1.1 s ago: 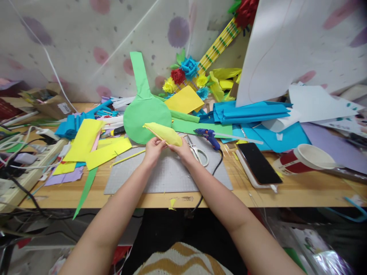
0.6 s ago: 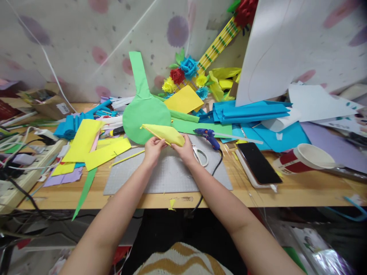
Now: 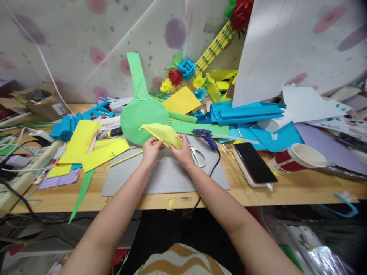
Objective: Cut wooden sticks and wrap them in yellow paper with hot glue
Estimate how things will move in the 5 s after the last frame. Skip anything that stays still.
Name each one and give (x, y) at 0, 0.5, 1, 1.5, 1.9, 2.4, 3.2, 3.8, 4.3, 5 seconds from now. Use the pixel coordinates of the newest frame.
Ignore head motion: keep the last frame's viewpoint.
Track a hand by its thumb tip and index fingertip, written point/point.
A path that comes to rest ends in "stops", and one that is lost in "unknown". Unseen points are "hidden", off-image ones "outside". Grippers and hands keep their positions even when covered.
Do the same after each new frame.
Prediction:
yellow paper sheet with wooden stick: (162, 134) (163, 136) (163, 137) (163, 136) (163, 135) (173, 140) (172, 141) (166, 135) (166, 137) (157, 137)
left hand: (166, 139)/(161, 141) (166, 140)/(161, 142) (159, 138)/(160, 138) (160, 138)/(160, 137) (159, 134)/(158, 136) (170, 140)/(170, 140) (171, 142)/(166, 143) (167, 138)/(161, 140) (165, 142)/(163, 143) (156, 141)/(154, 142)
right hand: (170, 145)/(176, 137) (169, 147)/(175, 138) (170, 147)/(175, 138) (170, 146)/(175, 138) (170, 144)/(171, 140) (178, 138)/(178, 141) (176, 139)/(177, 143) (168, 152)/(171, 140) (168, 152)/(171, 142) (192, 151)/(194, 147)

